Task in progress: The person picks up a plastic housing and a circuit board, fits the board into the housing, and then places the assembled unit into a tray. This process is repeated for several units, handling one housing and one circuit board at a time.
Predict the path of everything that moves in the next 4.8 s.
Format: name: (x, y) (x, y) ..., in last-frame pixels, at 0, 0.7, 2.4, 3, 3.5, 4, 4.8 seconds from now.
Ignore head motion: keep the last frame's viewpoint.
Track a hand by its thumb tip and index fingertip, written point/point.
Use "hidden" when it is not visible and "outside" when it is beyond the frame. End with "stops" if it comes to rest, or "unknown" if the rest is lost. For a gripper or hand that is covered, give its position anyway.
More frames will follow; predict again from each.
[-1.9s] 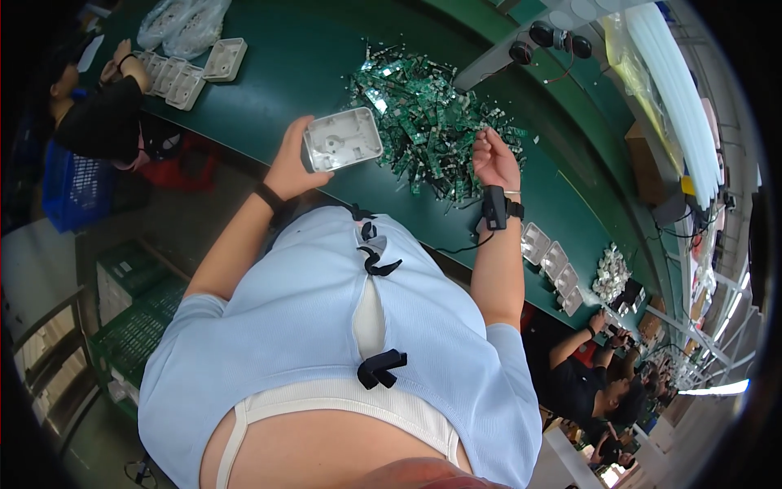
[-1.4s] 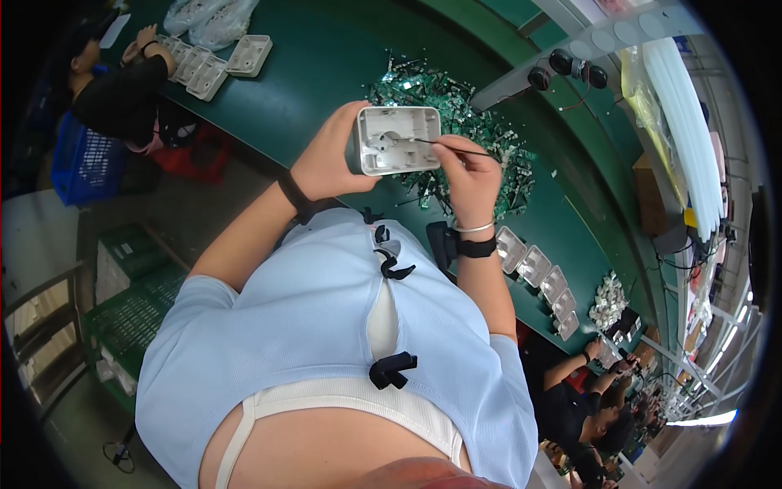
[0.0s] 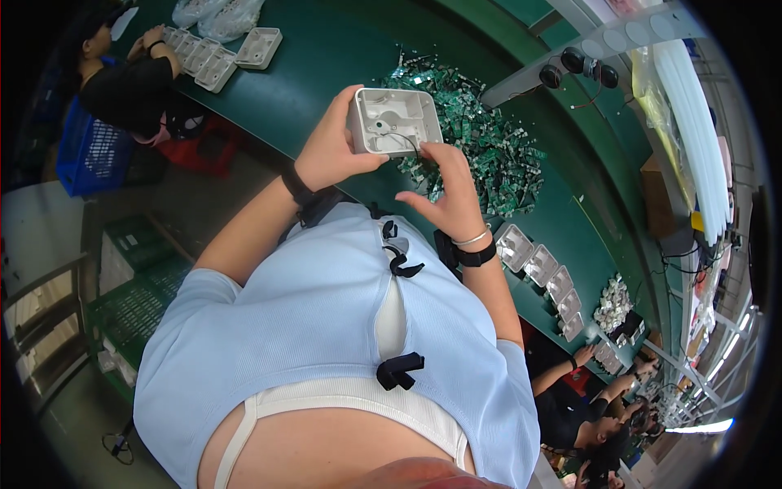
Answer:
white plastic housing: (397, 121) (394, 127) (394, 148) (416, 177) (451, 220) (477, 225) (529, 259)
white plastic housing: (259, 46) (259, 46) (263, 50) (251, 81) (248, 85) (275, 110) (343, 175)
white plastic housing: (216, 70) (216, 70) (216, 70) (216, 70) (224, 69) (254, 86) (321, 144)
white plastic housing: (199, 59) (199, 59) (199, 59) (199, 59) (205, 56) (235, 71) (298, 121)
white plastic housing: (513, 247) (513, 247) (513, 247) (513, 247) (513, 247) (513, 247) (551, 277)
green circuit board with wire: (419, 154) (400, 172) hidden hidden hidden hidden hidden
left hand: (381, 159)/(366, 88) (381, 166)/(369, 93) (282, 75)/(264, 50) (262, 102)/(243, 78) (241, 90)/(219, 63) (267, 113)/(249, 82) (332, 179)/(308, 138)
right hand: (415, 174)/(419, 154) (406, 181)/(401, 165) (401, 195)/(400, 191) (419, 220)/(421, 215) (434, 246)/(437, 243) (459, 245)/(460, 244) (511, 273)/(510, 269)

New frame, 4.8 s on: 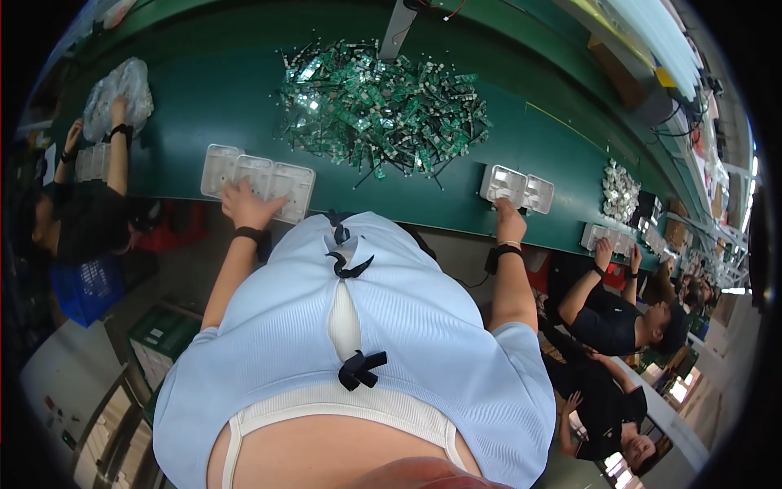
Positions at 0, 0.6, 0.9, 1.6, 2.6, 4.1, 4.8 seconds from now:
white plastic housing: (505, 186) (523, 191) stops
white plastic housing: (291, 192) (309, 191) (310, 190) (329, 195) (319, 172) (321, 216) (340, 192)
white plastic housing: (253, 178) (271, 177) (273, 174) (269, 180) stops
white plastic housing: (221, 171) (234, 171) stops
white plastic housing: (536, 194) (552, 201) stops
green circuit board with wire: hidden hidden (424, 124) (417, 131) (406, 138) (336, 199) (341, 272)
left hand: (283, 200)/(244, 176) (304, 196)/(263, 176) (312, 196)/(271, 173) (341, 219)/(319, 181) (338, 174)/(300, 118) (354, 193)/(322, 118) (348, 184)/(314, 118)
right hand: (497, 205)/(495, 201) (453, 157)/(459, 145) (423, 116)/(426, 110) (432, 113)/(427, 111) (419, 106)/(415, 105) (401, 139)/(403, 126) (380, 195)/(379, 184)

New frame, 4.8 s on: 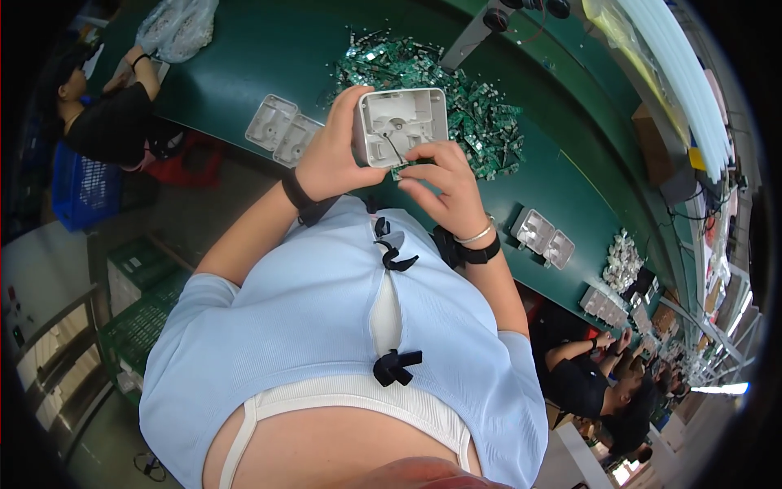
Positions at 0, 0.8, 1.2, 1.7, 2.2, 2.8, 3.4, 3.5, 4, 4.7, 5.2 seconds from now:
white plastic housing: (534, 230) (534, 230) (534, 230) (550, 238) stops
white plastic housing: (403, 126) (483, 201) (503, 211) (522, 215) stops
white plastic housing: (299, 141) (299, 141) (305, 141) (308, 145) (331, 153) (350, 128) (381, 121) (383, 121) (384, 124) (381, 117) (432, 156)
green circuit board with wire: (398, 171) (467, 227) (487, 226) (497, 229) (509, 232) stops
green circuit board with wire: hidden hidden hidden hidden (394, 168) (436, 122) (428, 108) (411, 112) (404, 114) (383, 163) (410, 192)
left hand: (379, 164)/(370, 91) (399, 183)/(407, 130) (303, 170)/(291, 146) (310, 177)/(308, 165) (328, 187)/(309, 145) (337, 164)/(320, 103) (368, 164)/(359, 94) (373, 165)/(361, 94) (365, 168)/(361, 97) (367, 161)/(354, 90) (398, 188)/(412, 121)
right hand: (407, 183)/(410, 171) (465, 225)/(465, 220) (488, 226)/(488, 224) (502, 224)/(504, 215) (388, 166)/(386, 169) (409, 140)/(407, 132) (389, 137)/(392, 131) (384, 140)/(386, 134) (422, 133)/(427, 121) (391, 173)/(391, 163) (419, 190)/(418, 178)

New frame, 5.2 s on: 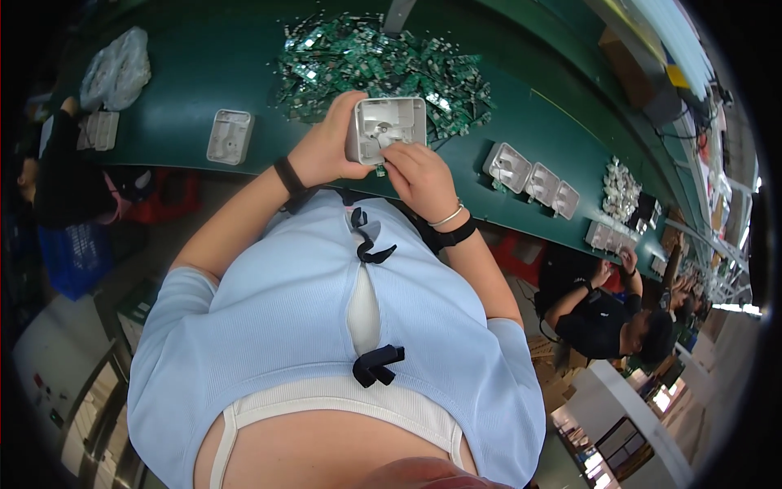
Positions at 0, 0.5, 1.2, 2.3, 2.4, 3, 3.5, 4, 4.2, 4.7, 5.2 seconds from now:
white plastic housing: (542, 183) (542, 183) (560, 194) (570, 202) stops
white plastic housing: (508, 166) (508, 166) (529, 178) (547, 186) stops
white plastic housing: (389, 130) (460, 167) (490, 168) (516, 178) stops
white plastic housing: (230, 137) (230, 137) (230, 137) (245, 133) (247, 136) (288, 108) (318, 106) (324, 110) (332, 113) (331, 133) (320, 125)
white plastic housing: (565, 199) (565, 199) (578, 212) (584, 222) stops
green circuit board with wire: (381, 170) (440, 189) hidden hidden hidden hidden hidden hidden hidden hidden hidden
green circuit board with wire: hidden hidden hidden (372, 83) (384, 75) (394, 81) (347, 86) (325, 74) (336, 75) (326, 100) (333, 125)
left hand: (368, 168)/(365, 96) (430, 186)/(445, 132) (280, 169)/(244, 151) (250, 159)/(213, 136) (250, 162)/(214, 132) (279, 145)/(245, 88) (301, 153)/(270, 80) (305, 153)/(273, 86) (304, 157)/(278, 86) (301, 172)/(293, 99) (287, 167)/(278, 98)
right hand: (391, 165)/(385, 153) (447, 190)/(444, 183) (484, 190)/(482, 182) (373, 72)/(372, 72) (385, 71)/(383, 68) (390, 85)/(385, 76) (319, 120)/(315, 114) (312, 132)/(307, 123) (327, 131)/(314, 123) (348, 119)/(324, 107) (339, 142)/(324, 126)

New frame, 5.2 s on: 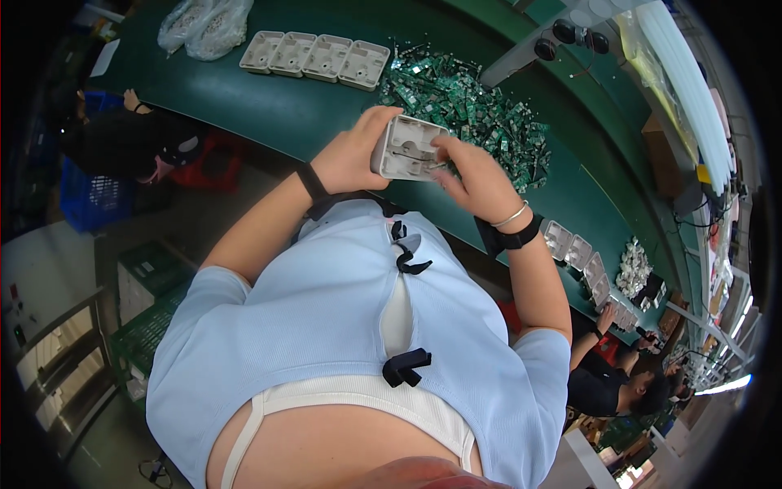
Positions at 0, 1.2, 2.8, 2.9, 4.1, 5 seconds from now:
white plastic housing: (414, 149) (413, 148) (533, 228) stops
white plastic housing: (364, 65) (364, 65) (341, 105) (342, 115) (356, 161) (420, 145)
white plastic housing: (328, 57) (328, 57) (304, 90) (305, 96) (322, 136) (327, 135)
green circuit board with wire: (442, 155) (408, 186) hidden hidden hidden hidden
green circuit board with wire: hidden hidden hidden hidden (523, 152) (524, 136)
left hand: (385, 178)/(400, 113) (393, 179)/(391, 115) (315, 107)/(312, 97) (315, 116)/(312, 105) (349, 197)/(335, 169) (397, 180)/(381, 121)
right hand: (442, 171)/(435, 153) (416, 181)/(415, 171) (504, 216)/(512, 205) (504, 208)/(514, 197) (516, 161)/(518, 149) (530, 135)/(529, 132)

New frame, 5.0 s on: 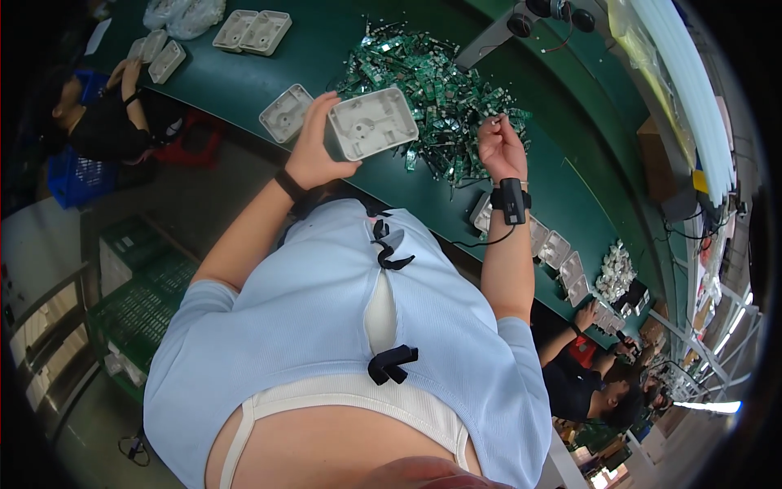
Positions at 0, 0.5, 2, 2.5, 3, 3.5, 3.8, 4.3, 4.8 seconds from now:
white plastic housing: (485, 214) (485, 214) (485, 214) (485, 214) (485, 214) (485, 214) (485, 214) (519, 226) (523, 227)
white plastic housing: (373, 122) (385, 108) (382, 122) (380, 115) (400, 123) (453, 199) (457, 203) (480, 208) (489, 210)
green circuit board with wire: (497, 119) (478, 106) (419, 118) (380, 164) (390, 168) (430, 218) (438, 220) (462, 224) (474, 228)
left hand: (352, 159)/(337, 98) (363, 149)/(351, 83) (357, 164)/(359, 91) (359, 160)/(353, 85) (371, 161)/(375, 90) (400, 192)/(425, 143) (341, 140)/(343, 98) (293, 153)/(266, 111) (288, 143)/(261, 110)
right hand: (504, 118)/(503, 115) (488, 109)/(484, 106) (423, 114)/(434, 99) (381, 169)/(385, 157) (396, 165)/(401, 153) (430, 219)/(431, 215) (440, 221)/(440, 218) (464, 225)/(466, 222) (426, 153)/(437, 140)

